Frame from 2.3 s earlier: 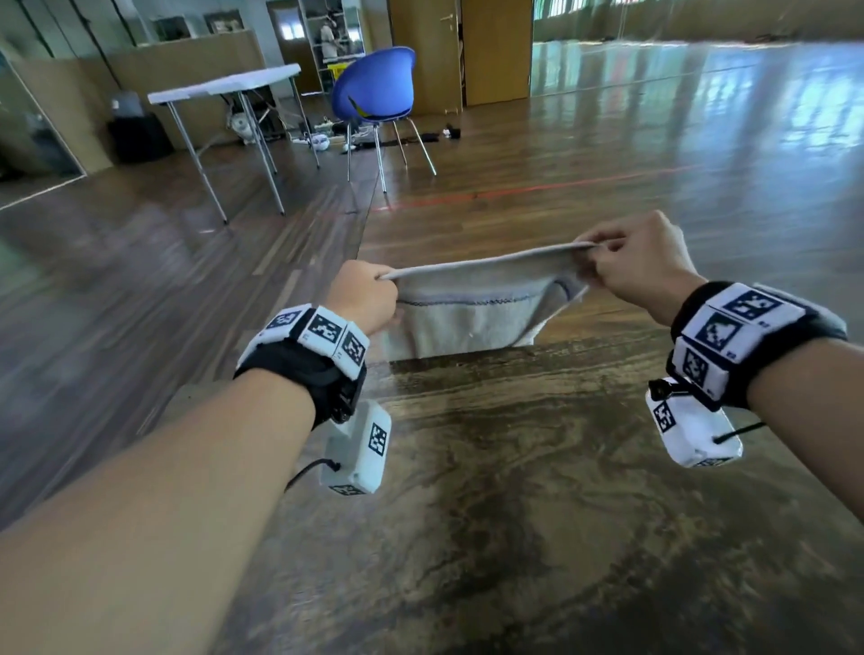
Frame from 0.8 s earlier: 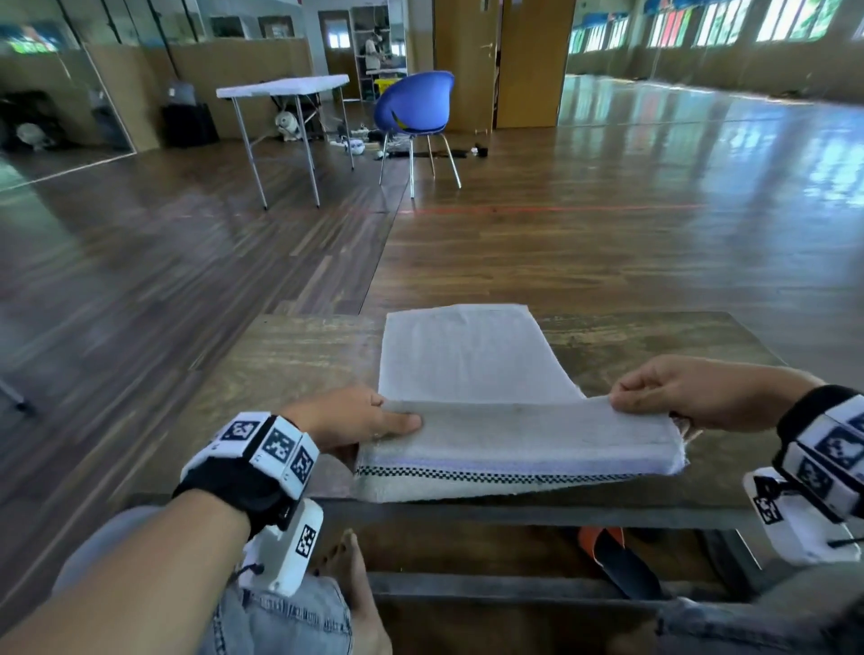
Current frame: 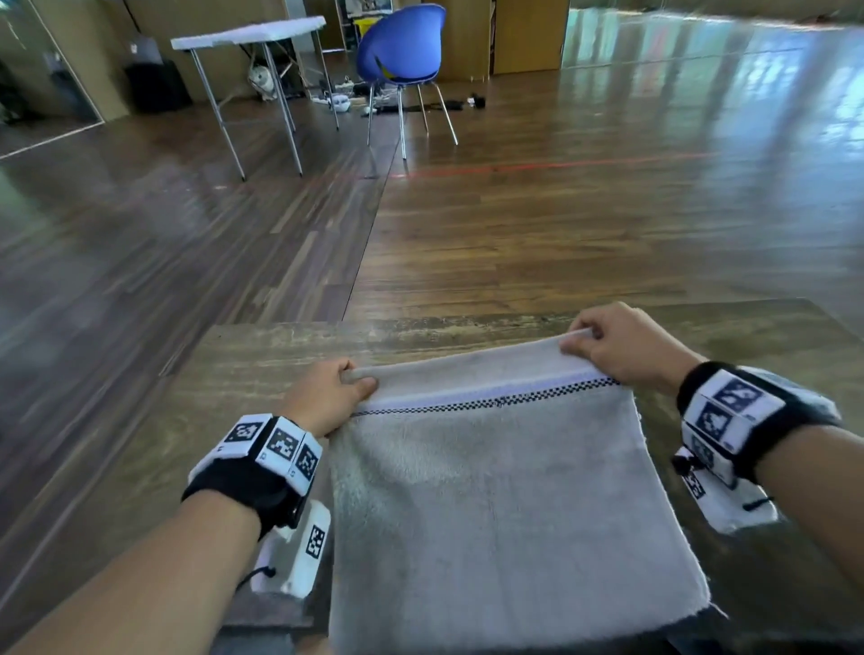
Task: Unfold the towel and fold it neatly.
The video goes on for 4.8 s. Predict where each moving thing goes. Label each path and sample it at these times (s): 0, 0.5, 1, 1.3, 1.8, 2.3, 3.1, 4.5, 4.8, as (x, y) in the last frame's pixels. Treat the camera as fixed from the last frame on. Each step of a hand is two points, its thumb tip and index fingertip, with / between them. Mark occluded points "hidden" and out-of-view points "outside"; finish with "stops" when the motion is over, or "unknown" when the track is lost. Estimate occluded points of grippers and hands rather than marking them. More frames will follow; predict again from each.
light grey towel with checkered stripe: (502, 493) (494, 487) (495, 490) (498, 487) (492, 482) (504, 372) (509, 429) (488, 453) (490, 447)
left hand: (375, 379)/(360, 392) (389, 393)/(376, 398) (388, 393)/(393, 406) (398, 416)/(381, 437) (344, 361)/(336, 349) (308, 268)/(299, 243) (341, 429)/(336, 421) (375, 417)/(368, 427) (368, 406)/(368, 387)
right hand: (560, 343)/(573, 354) (538, 377)/(548, 369) (555, 361)/(553, 373) (567, 362)/(558, 361) (628, 320)/(624, 316) (726, 214)/(732, 197) (698, 403)/(706, 417) (579, 382)/(579, 387) (595, 370)/(579, 370)

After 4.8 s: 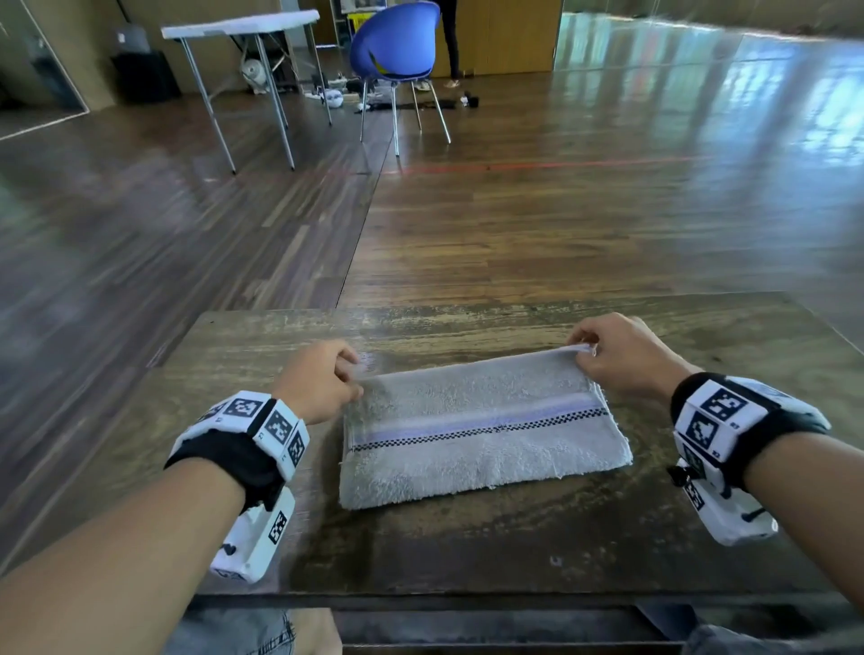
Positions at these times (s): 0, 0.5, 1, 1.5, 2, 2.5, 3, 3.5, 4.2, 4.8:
light grey towel with checkered stripe: (481, 428) (502, 363) (489, 421) (491, 423) (492, 423) (491, 424) (494, 451) (488, 449) (490, 458) (496, 465)
left hand: (362, 387)/(362, 370) (372, 389)/(375, 374) (373, 445)/(352, 468) (381, 448)/(370, 424) (426, 454)/(421, 459) (443, 477)/(442, 456) (479, 431)/(474, 426) (483, 434)/(475, 388) (496, 499)/(459, 406) (459, 490)/(422, 416)
right hand: (583, 354)/(568, 355) (664, 387)/(634, 377) (619, 435)/(639, 456) (624, 446)/(637, 436) (572, 452)/(574, 453) (558, 477)/(568, 457) (531, 434)/(527, 397) (492, 439)/(487, 391) (510, 474)/(526, 399) (562, 496)/(604, 407)

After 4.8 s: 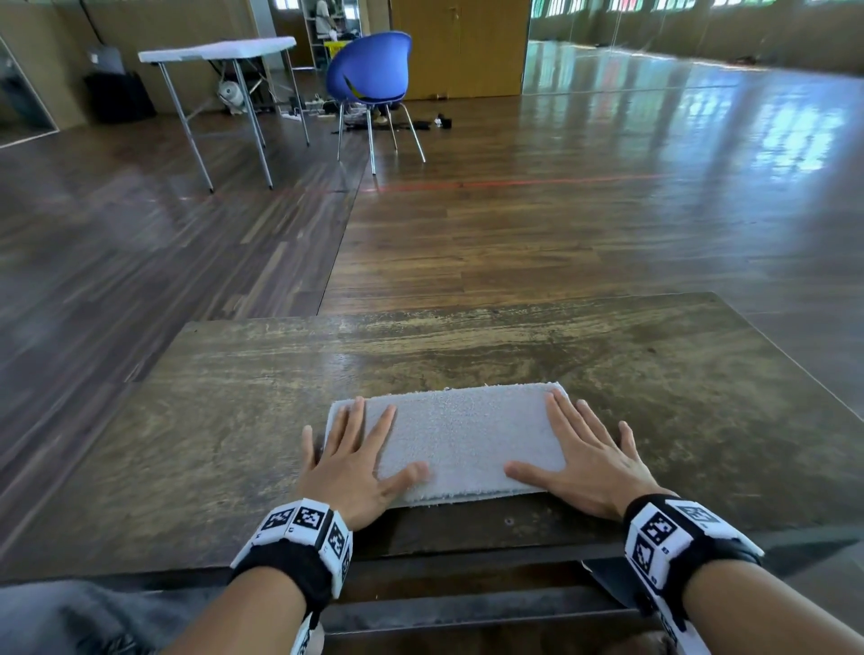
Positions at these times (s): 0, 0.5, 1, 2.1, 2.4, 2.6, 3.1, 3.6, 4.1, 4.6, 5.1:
light grey towel with checkered stripe: (456, 443) (452, 452) (446, 454) (434, 449) (441, 451) (441, 457) (441, 452) (459, 447) (462, 422) (458, 431) (418, 442)
left hand: (423, 463)/(392, 405) (549, 435)/(534, 394) (528, 440)/(530, 400) (399, 437)/(372, 425) (379, 484)/(392, 464) (360, 534)/(411, 479) (385, 557)/(406, 489) (409, 424)/(404, 453) (410, 385)/(402, 408) (413, 385)/(401, 404) (488, 440)/(459, 417)
right hand: (509, 463)/(549, 392) (544, 432)/(550, 389) (538, 442)/(547, 397) (473, 453)/(471, 432) (512, 493)/(467, 442) (532, 534)/(472, 472) (499, 507)/(472, 494) (496, 426)/(512, 450) (496, 382)/(512, 397) (492, 393)/(505, 398) (483, 442)/(482, 423)

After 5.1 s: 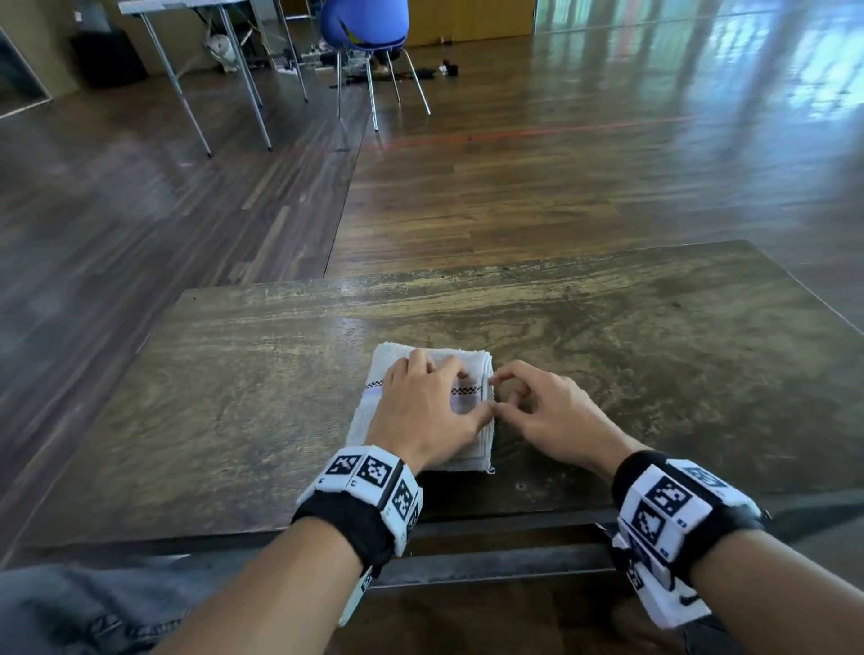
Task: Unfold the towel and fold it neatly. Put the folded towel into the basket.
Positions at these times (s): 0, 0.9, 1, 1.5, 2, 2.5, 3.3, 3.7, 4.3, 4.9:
light grey towel with checkered stripe: (424, 406) (423, 407) (423, 406) (419, 404) (417, 406) (418, 405) (430, 407) (427, 408) (425, 409) (315, 334)
left hand: (498, 403)/(468, 379) (481, 399)/(469, 418) (497, 412)/(474, 412) (491, 426)/(470, 414) (486, 429)/(467, 431) (485, 424)/(478, 439) (414, 394)/(424, 388) (410, 378)/(406, 344) (393, 375)/(376, 370) (255, 287)/(262, 282)
right hand: (493, 405)/(492, 385) (486, 423)/(490, 373) (487, 426)/(492, 371) (484, 423)/(486, 380) (485, 429)/(491, 378) (484, 426)/(483, 383) (427, 397)/(453, 350) (425, 401)/(457, 349) (430, 410)/(467, 357) (349, 258)/(392, 243)

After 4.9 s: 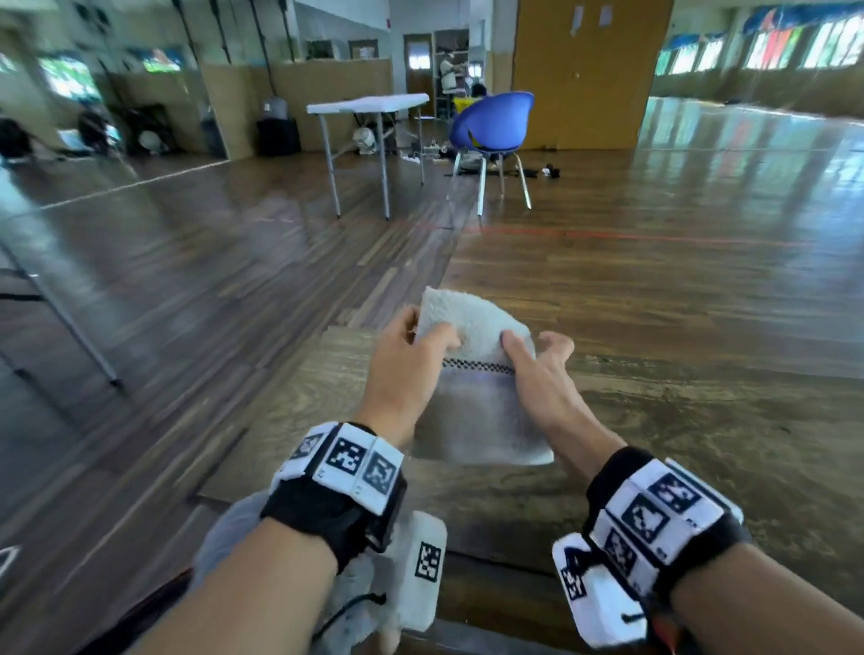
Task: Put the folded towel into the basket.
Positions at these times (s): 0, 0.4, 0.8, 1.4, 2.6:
light grey towel with checkered stripe: (475, 381) (91, 351) outside outside outside
left hand: (455, 340)/(456, 337) outside outside outside outside
right hand: (510, 330)/(535, 324) (157, 310)/(195, 267) outside/(58, 494) outside/(181, 629) outside/(192, 630)

